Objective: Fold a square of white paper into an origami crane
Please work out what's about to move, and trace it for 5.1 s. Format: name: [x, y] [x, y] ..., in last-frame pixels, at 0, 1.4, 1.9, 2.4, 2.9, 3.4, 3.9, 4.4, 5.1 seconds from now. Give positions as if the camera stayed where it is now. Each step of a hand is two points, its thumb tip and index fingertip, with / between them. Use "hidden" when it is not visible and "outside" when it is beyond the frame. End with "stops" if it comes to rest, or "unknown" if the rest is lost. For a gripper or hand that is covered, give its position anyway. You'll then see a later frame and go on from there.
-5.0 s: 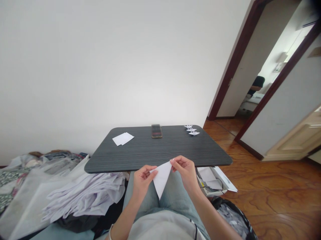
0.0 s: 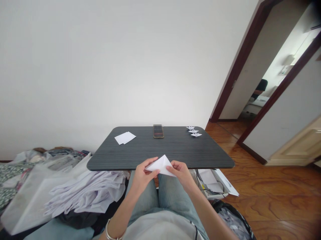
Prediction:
white paper folded into a triangle: [162, 165] [164, 164] [164, 164] [163, 161] [163, 161] [165, 161] [163, 162] [161, 169] [167, 178]
left hand: [160, 170]/[158, 159] [159, 166]/[156, 159] [156, 164]/[156, 159] [155, 162]/[153, 157] [160, 165]/[154, 160] [154, 161]/[152, 160] [159, 162]/[155, 157] [159, 162]/[157, 158] [167, 173]/[167, 169]
right hand: [167, 167]/[169, 171] [165, 164]/[164, 165] [166, 165]/[165, 162] [165, 166]/[165, 164] [167, 164]/[166, 167] [170, 163]/[170, 166] [168, 164]/[169, 169] [166, 165]/[169, 171] [167, 162]/[168, 164]

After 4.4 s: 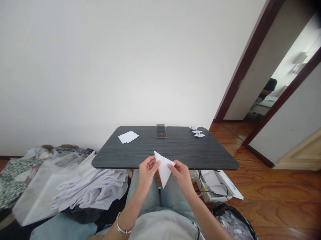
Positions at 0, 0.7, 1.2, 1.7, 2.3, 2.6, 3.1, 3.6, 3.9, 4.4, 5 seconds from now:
white paper folded into a triangle: [164, 168] [169, 178] stops
left hand: [161, 162]/[160, 158] [170, 173]/[169, 168] [171, 175]/[170, 171] [171, 175]/[170, 171] [171, 176]/[171, 171] [171, 175]/[171, 171] [170, 170]/[169, 170] stops
right hand: [169, 165]/[171, 171] [170, 161]/[171, 164] [170, 161]/[172, 165] [170, 160]/[172, 165] [172, 158]/[171, 162] [171, 159]/[170, 162] [171, 160]/[170, 160] [171, 159]/[172, 162] [171, 160]/[173, 163] [170, 160]/[170, 162] [172, 157]/[170, 162]

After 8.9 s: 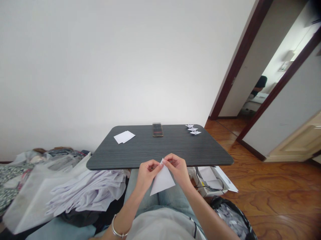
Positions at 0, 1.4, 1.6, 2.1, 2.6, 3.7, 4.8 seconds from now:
white paper folded into a triangle: [162, 181] [163, 182] [163, 182] [163, 182] [163, 179] [162, 169] [162, 155]
left hand: [163, 164]/[162, 169] [164, 166]/[162, 171] [164, 166]/[163, 171] [164, 166]/[162, 170] [161, 163]/[160, 167] [152, 159]/[150, 156] [149, 158]/[147, 157]
right hand: [163, 161]/[164, 163] [163, 161]/[163, 164] [163, 160]/[163, 163] [164, 160]/[164, 163] [167, 159]/[163, 163] [165, 167]/[164, 163] [171, 159]/[171, 163]

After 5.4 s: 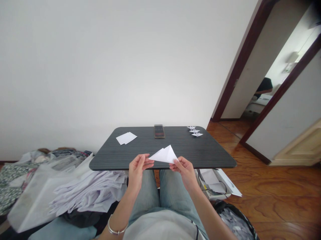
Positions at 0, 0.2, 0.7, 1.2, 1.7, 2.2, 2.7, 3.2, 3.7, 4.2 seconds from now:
white paper folded into a triangle: [165, 155] [165, 155] [165, 156] [166, 156] [165, 155] [162, 155] [161, 156] [158, 160] stops
left hand: [146, 156]/[149, 156] [149, 157]/[151, 160] [148, 158]/[151, 159] [152, 160]/[153, 162] [151, 159]/[152, 162] [152, 159]/[151, 158] [150, 160]/[150, 156] [165, 174]/[167, 161] [165, 172]/[168, 161] [167, 172]/[169, 160]
right hand: [175, 160]/[175, 164] [175, 159]/[175, 164] [176, 159]/[175, 163] [176, 159]/[176, 163] [175, 159]/[175, 162] [174, 158]/[173, 160] [172, 159]/[172, 161] [170, 161]/[169, 162] [175, 161]/[171, 161] [174, 168]/[169, 161]

